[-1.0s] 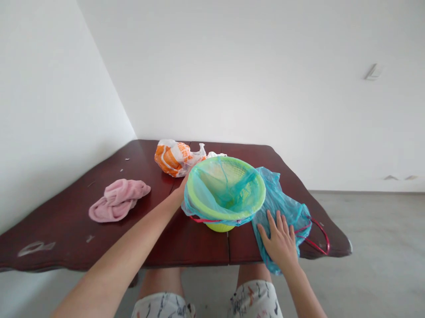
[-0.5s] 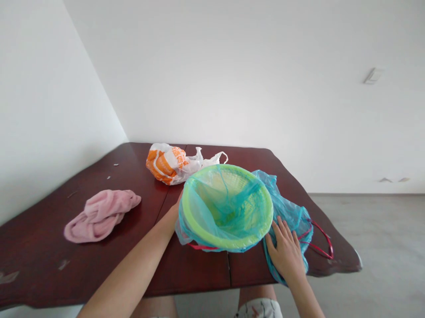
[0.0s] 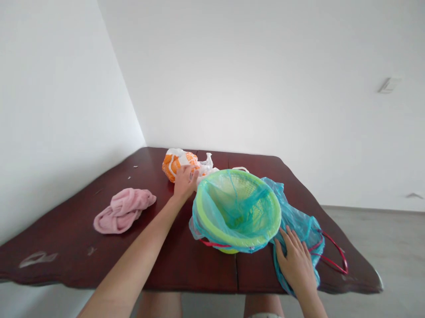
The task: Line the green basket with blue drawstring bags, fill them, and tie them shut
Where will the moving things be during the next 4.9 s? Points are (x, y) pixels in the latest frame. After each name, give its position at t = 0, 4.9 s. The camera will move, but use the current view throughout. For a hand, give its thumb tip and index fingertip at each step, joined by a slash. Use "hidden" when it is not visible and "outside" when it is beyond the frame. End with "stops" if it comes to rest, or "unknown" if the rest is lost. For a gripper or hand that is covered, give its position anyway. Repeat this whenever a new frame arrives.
left hand: (198, 169)/(193, 161) (224, 251)/(224, 215)

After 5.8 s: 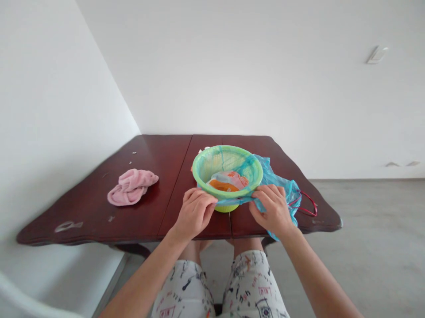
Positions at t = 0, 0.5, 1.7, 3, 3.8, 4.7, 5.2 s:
blue drawstring bag: (228, 177) (229, 177) (229, 168) (227, 175) (226, 179) (236, 172) (241, 169)
left hand: (212, 201)/(217, 203) (229, 193)/(222, 195) (196, 158)/(197, 155) (180, 176)/(180, 168) (173, 185)/(184, 179) (164, 147)/(161, 146) (167, 135)/(164, 126)
right hand: (253, 198)/(252, 200) (246, 194)/(256, 200) (262, 154)/(262, 155) (269, 176)/(280, 187) (268, 171)/(265, 175) (304, 156)/(307, 163) (315, 135)/(319, 136)

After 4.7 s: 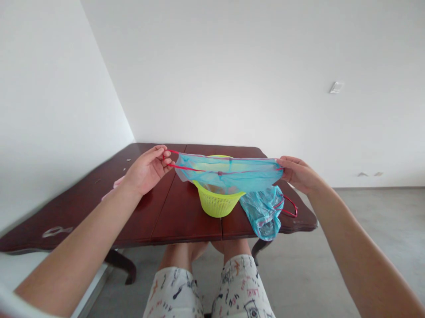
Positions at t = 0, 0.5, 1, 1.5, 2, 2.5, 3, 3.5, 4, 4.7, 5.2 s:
blue drawstring bag: (226, 173) (230, 170) (230, 170) (227, 174) (231, 180) (226, 192) (224, 182) (205, 189) (201, 189) (216, 188) (218, 193)
left hand: (167, 152)/(165, 151) (174, 142)/(171, 135) (191, 127)/(185, 109) (223, 88)/(225, 92) (232, 92)/(228, 82) (258, 149)/(256, 156) (221, 134)/(222, 128) (200, 117)/(212, 135) (196, 116)/(209, 139) (223, 160)/(223, 159) (226, 183)/(239, 160)
right hand: (276, 160)/(280, 167) (283, 145)/(286, 146) (294, 122)/(287, 120) (274, 109)/(260, 99) (274, 115)/(262, 128) (244, 135)/(244, 130) (237, 143)/(245, 153) (216, 177)/(213, 180) (227, 167)/(231, 175) (213, 183)/(208, 176) (223, 163)/(217, 155)

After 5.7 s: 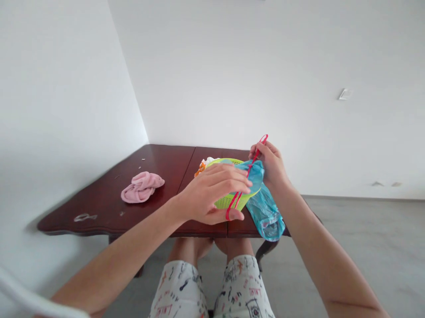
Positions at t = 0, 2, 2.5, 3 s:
blue drawstring bag: (247, 174) (201, 125) (188, 156) (190, 156)
left hand: (244, 218)/(250, 197) (194, 114)/(190, 100) (195, 171)/(195, 162) (192, 178)/(188, 186)

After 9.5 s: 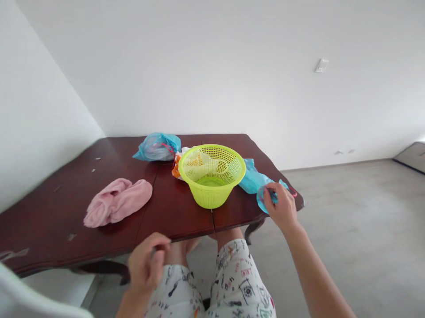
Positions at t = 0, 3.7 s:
blue drawstring bag: (260, 184) (218, 172)
left hand: (161, 248)/(167, 245) (203, 154)/(205, 145)

